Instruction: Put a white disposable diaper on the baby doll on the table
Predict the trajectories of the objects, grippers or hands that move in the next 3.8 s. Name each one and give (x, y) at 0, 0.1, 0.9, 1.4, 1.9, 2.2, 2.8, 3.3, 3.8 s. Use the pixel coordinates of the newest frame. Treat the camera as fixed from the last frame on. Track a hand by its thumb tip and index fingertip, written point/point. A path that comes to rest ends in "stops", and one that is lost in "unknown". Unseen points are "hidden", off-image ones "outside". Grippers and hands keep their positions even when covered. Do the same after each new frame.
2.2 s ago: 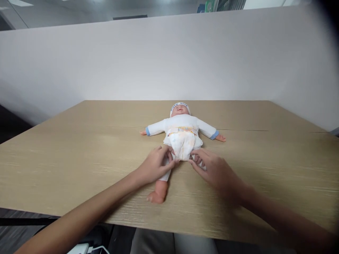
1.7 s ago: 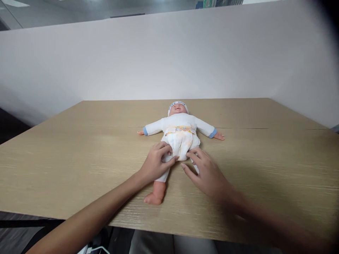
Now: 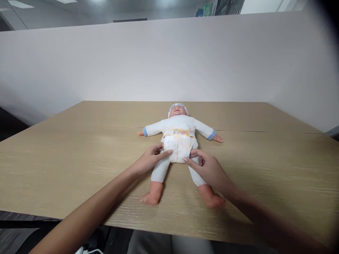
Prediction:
baby doll in white outfit: (179, 137) (179, 137) (179, 137) (179, 137) (179, 137) (179, 137) (226, 239) outside outside
white disposable diaper: (179, 147) (178, 147) (179, 147) (180, 147) (179, 146) (179, 146) outside outside outside
left hand: (174, 151)/(173, 151) (173, 149)/(172, 150) (172, 148)/(172, 150) (173, 147)/(173, 151) (162, 144)/(163, 144) (161, 133)/(157, 125) (169, 242)/(159, 219) outside unknown
right hand: (185, 157)/(187, 158) (186, 156)/(187, 158) (186, 155)/(187, 157) (186, 153)/(189, 159) (201, 153)/(198, 153) (200, 135)/(203, 126) (235, 183)/(223, 166) outside outside

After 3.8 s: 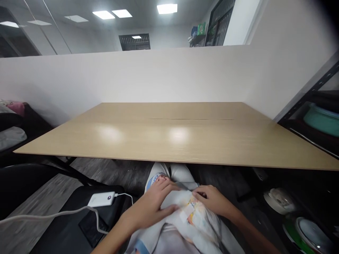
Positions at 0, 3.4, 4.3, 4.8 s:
baby doll in white outfit: (172, 212) (173, 207) (166, 212) (189, 173)
left hand: (176, 211)/(180, 194) (214, 253)/(212, 223) (144, 223)/(132, 210) (165, 163)/(159, 149)
right hand: (194, 193)/(193, 201) (208, 172)/(203, 171) (172, 182)/(169, 172) (205, 152)/(204, 149)

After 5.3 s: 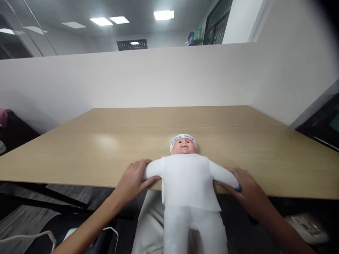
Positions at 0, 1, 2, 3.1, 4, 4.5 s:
baby doll in white outfit: (190, 198) (176, 126) stops
white disposable diaper: hidden hidden hidden (198, 245) (187, 221) (185, 227)
left hand: (157, 176)/(152, 164) (159, 125)/(154, 121) (149, 127)/(148, 122) (198, 223)/(191, 217) (180, 224)/(174, 208) (178, 225)/(170, 209)
right hand: (221, 181)/(222, 173) (193, 126)/(196, 124) (201, 128)/(202, 122) (201, 219)/(197, 214) (197, 221)/(198, 211) (176, 196)/(175, 175)

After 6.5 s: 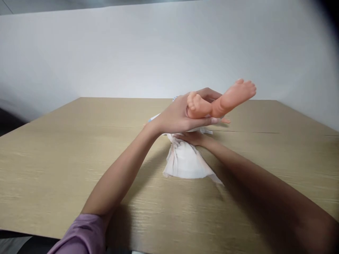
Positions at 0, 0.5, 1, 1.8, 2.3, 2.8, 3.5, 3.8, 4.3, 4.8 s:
baby doll in white outfit: (199, 111) (194, 121) (191, 132) (188, 140) stops
white disposable diaper: hidden (189, 160) (192, 167) (189, 160) (190, 135) (187, 141) (190, 149) (190, 149) (190, 150) (189, 146)
left hand: (221, 123)/(224, 108) (220, 138)/(223, 121) (180, 170)/(191, 153) (181, 180)/(183, 158) (179, 123)/(180, 121) (180, 127)/(178, 130) (209, 136)/(207, 132) (209, 139)/(205, 133) (206, 145)/(204, 130) (170, 136)/(173, 128)

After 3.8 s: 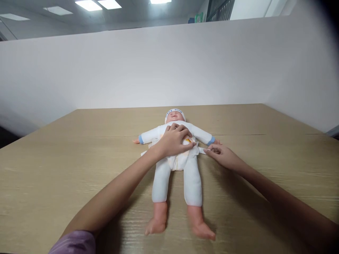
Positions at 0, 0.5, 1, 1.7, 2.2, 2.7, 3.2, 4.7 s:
left hand: (196, 144)/(192, 139) (193, 150)/(191, 136) (159, 143)/(163, 135) (149, 143)/(140, 152) (165, 131)/(164, 142) (166, 140)/(162, 138) (174, 173)/(171, 174) (172, 165)/(162, 157)
right hand: (204, 150)/(211, 156) (184, 139)/(187, 139) (193, 154)/(186, 140) (159, 145)/(162, 144) (163, 138)/(160, 132) (173, 137)/(165, 127) (189, 175)/(187, 175) (187, 166)/(193, 162)

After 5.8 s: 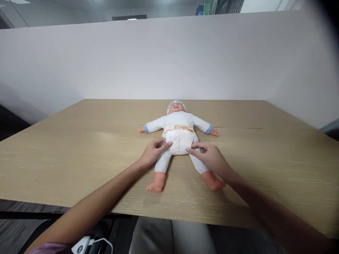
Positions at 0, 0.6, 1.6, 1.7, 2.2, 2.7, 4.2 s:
baby doll in white outfit: (179, 132) (179, 132) (179, 132) (179, 132) (179, 132) (178, 134) outside
left hand: (174, 142)/(171, 147) (166, 138)/(164, 140) (192, 135)/(188, 124) (192, 135)/(188, 124) (190, 134)/(189, 123) (162, 125)/(156, 122) unknown
right hand: (187, 148)/(189, 150) (194, 142)/(197, 143) (186, 125)/(192, 131) (185, 125)/(192, 131) (193, 142)/(187, 128) unknown

